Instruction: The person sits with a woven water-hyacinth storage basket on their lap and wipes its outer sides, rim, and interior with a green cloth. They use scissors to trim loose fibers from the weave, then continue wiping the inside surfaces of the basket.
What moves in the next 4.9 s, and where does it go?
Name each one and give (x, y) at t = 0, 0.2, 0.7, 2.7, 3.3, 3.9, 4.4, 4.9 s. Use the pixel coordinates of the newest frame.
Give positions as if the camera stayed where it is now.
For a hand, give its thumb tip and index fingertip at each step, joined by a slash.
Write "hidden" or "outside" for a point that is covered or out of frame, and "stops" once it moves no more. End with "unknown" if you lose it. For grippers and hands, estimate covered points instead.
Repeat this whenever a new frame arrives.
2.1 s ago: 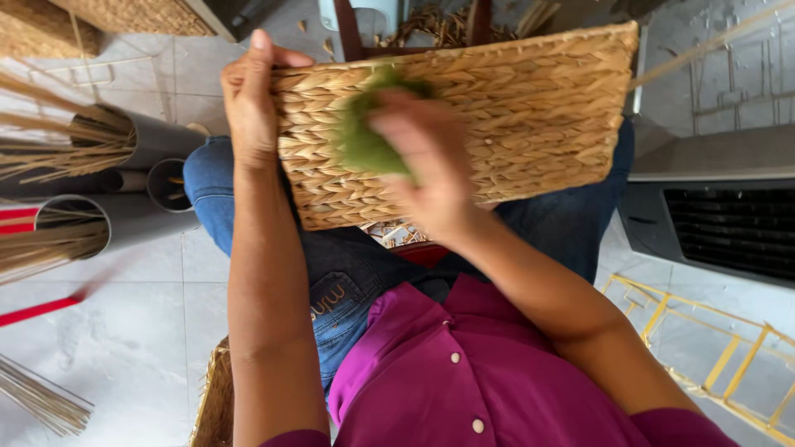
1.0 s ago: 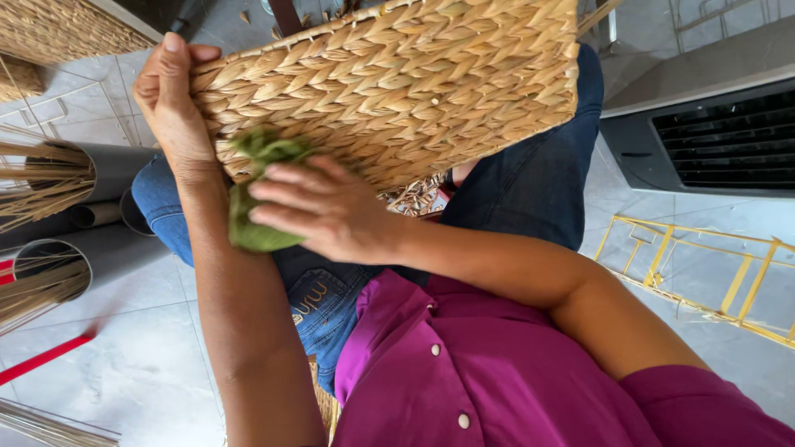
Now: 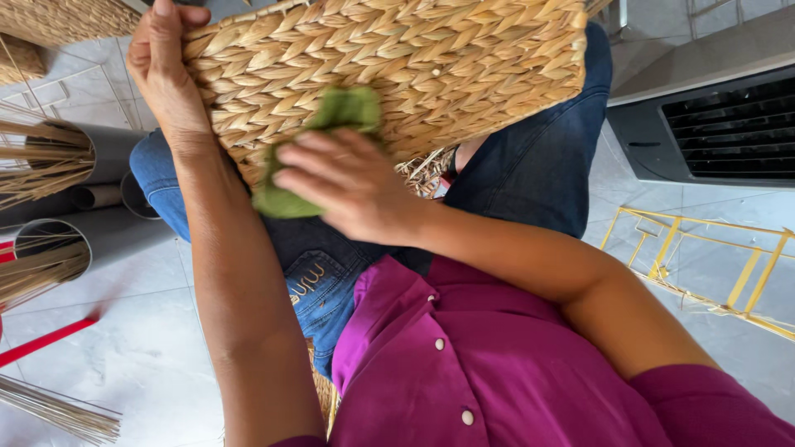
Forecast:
woven water-hyacinth basket: (388, 77) (385, 71) (378, 82) (396, 66) (423, 32) (420, 50) stops
green cloth: (313, 155) (274, 161) (534, 9) (261, 35) stops
metal scissors: hidden hidden hidden hidden outside (527, 63) (515, 60) (506, 61)
left hand: (155, 6)/(195, 23) (151, 12)/(191, 29) (159, 9)/(202, 27) (143, 15)/(187, 18) (357, 62)/(354, 47) (423, 57)/(419, 52) (422, 48)/(421, 37) (426, 50)/(426, 29)
right hand: (321, 205)/(282, 176) (299, 198)/(253, 183) (533, 45)/outside unknown

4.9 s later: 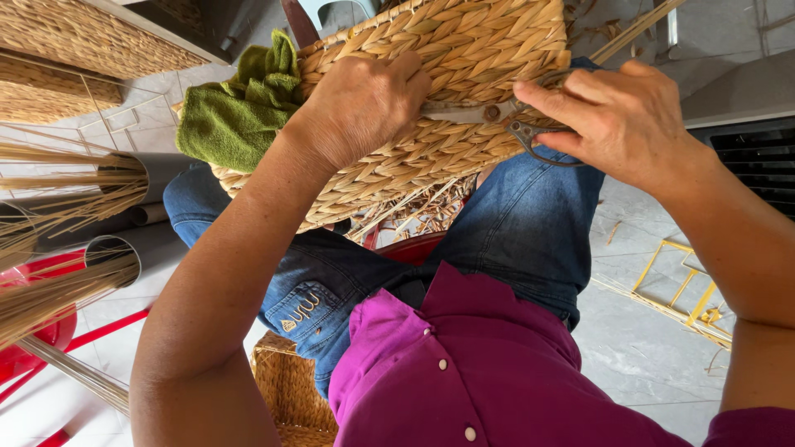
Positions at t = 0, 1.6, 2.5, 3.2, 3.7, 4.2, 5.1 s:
woven water-hyacinth basket: (395, 109) (377, 112) (346, 114) (356, 121) (369, 118) (369, 126) (372, 126)
green cloth: (238, 109) (238, 109) (460, 31) (459, 52) (229, 201) (522, 108) (461, 111)
left hand: (410, 106)/(407, 88) (207, 149)/(191, 112) (219, 153)/(201, 119) (223, 157)/(196, 123) (186, 167)/(196, 121) (223, 163)/(199, 129) (224, 167)/(196, 131)
right hand: (542, 146)/(519, 94) outside (469, 62)/(456, 17) (501, 77)/(452, 39) (264, 239)/(219, 220) (538, 138)/(513, 101) (480, 142)/(461, 107)

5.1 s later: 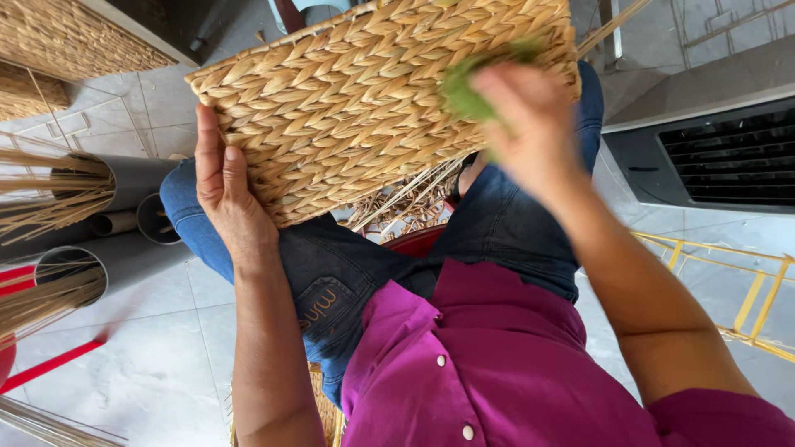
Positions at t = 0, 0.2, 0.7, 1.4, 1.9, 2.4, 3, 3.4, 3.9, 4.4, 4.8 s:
woven water-hyacinth basket: (391, 102) (384, 100) (393, 88) (391, 80) (391, 75) (392, 77) (393, 95) (396, 97) (388, 93) (395, 85) (392, 84)
green cloth: (482, 84) (557, 56) (278, 140) (406, 25) (391, 45) (369, 105) (533, 77) (375, 131) (467, 43) (307, 65) (383, 17)
left hand: (236, 145)/(205, 107) (238, 146)/(208, 110) (226, 147)/(188, 109) (208, 146)/(213, 100) (184, 164)/(197, 103) (177, 166)/(204, 103) (171, 177)/(214, 111) (161, 182)/(206, 107) (240, 150)/(210, 113) (238, 150)/(204, 112) (237, 153)/(199, 116)
right hand: (492, 118)/(481, 81) (551, 77)/(573, 29) (297, 170)/(254, 157) (402, 68)/(385, 25) (421, 78)/(372, 58) (379, 152)/(335, 137) (547, 104)/(520, 78) (377, 177)/(346, 153) (486, 79)/(450, 57) (290, 108)/(262, 86) (392, 62)/(366, 28)

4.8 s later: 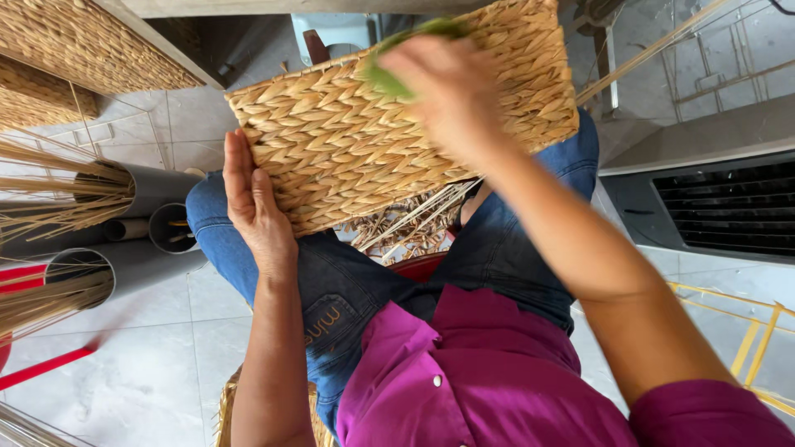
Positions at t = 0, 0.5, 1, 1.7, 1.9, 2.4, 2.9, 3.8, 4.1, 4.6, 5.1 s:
green cloth: (404, 60) (377, 67) (486, 48) (303, 181) (443, 145) (438, 150) (418, 163) (316, 120) (547, 43) (280, 109) (534, 41)
left hand: (260, 170)/(229, 135) (259, 163)/(230, 129) (260, 168)/(231, 135) (219, 176)/(238, 133) (236, 171)/(248, 135) (230, 172)/(240, 128) (261, 168)/(249, 133) (226, 175)/(225, 136) (268, 168)/(226, 135) (258, 169)/(219, 135) (261, 167)/(225, 135)
right hand: (409, 98)/(389, 68) (371, 107)/(348, 79) (499, 85)/(478, 52) (319, 220)/(286, 209) (465, 180)/(429, 167) (431, 185)/(411, 162) (425, 194)/(398, 184) (318, 154)/(287, 143) (551, 59)/(544, 14) (281, 154)/(245, 128) (555, 63)/(537, 21)

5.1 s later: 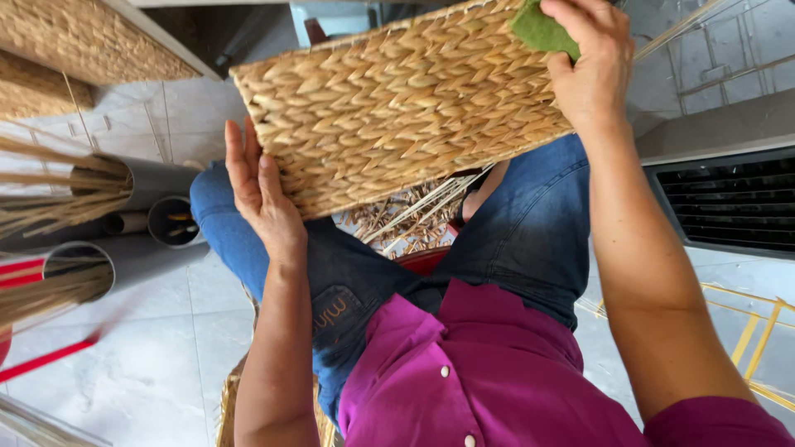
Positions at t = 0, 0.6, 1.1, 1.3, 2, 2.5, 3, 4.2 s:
woven water-hyacinth basket: (410, 102) (416, 103) (412, 111) (413, 108) (421, 100) (395, 105) (496, 117) (495, 187)
green cloth: (544, 27) (325, 136) (539, 89) (380, 148) (598, 113) (581, 191) (634, 171) (673, 205)
left hand: (266, 156)/(228, 124) (229, 167)/(228, 126) (233, 168)/(236, 123) (224, 169)/(231, 123) (308, 88)/(288, 47) outside/(461, 10) (466, 67)/(429, 105) (426, 189)/(413, 183)
right hand: (565, 51)/(548, 7) (333, 178)/(299, 172) (532, 120)/(510, 90) (369, 197)/(340, 187) (609, 134)/(605, 101) (588, 200)/(596, 162) (643, 183)/(665, 143) (688, 214)/(702, 173)

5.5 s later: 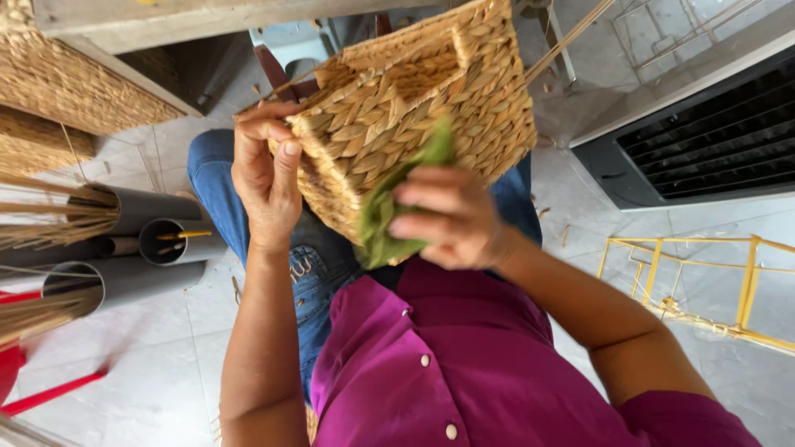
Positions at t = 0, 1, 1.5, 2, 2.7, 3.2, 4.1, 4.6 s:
woven water-hyacinth basket: (404, 124) (396, 125) (404, 122) (393, 128) (395, 130) (401, 126) (380, 119) (380, 110)
green cloth: (400, 205) (477, 47) (345, 220) (509, 121) (445, 173) (333, 184) outside outside
left hand: (297, 138)/(291, 136) (304, 136)/(296, 137) (288, 139)/(282, 135) (306, 126)/(300, 126) (296, 138)/(291, 138) (286, 142)/(282, 142) (307, 166)/(300, 165) (311, 174)/(303, 177)
right hand: (403, 233)/(392, 219) (508, 74)/(488, 41) (360, 267)/(339, 266) (529, 134)/(518, 109) (466, 191)/(445, 195) (355, 230)/(326, 214) outside unknown

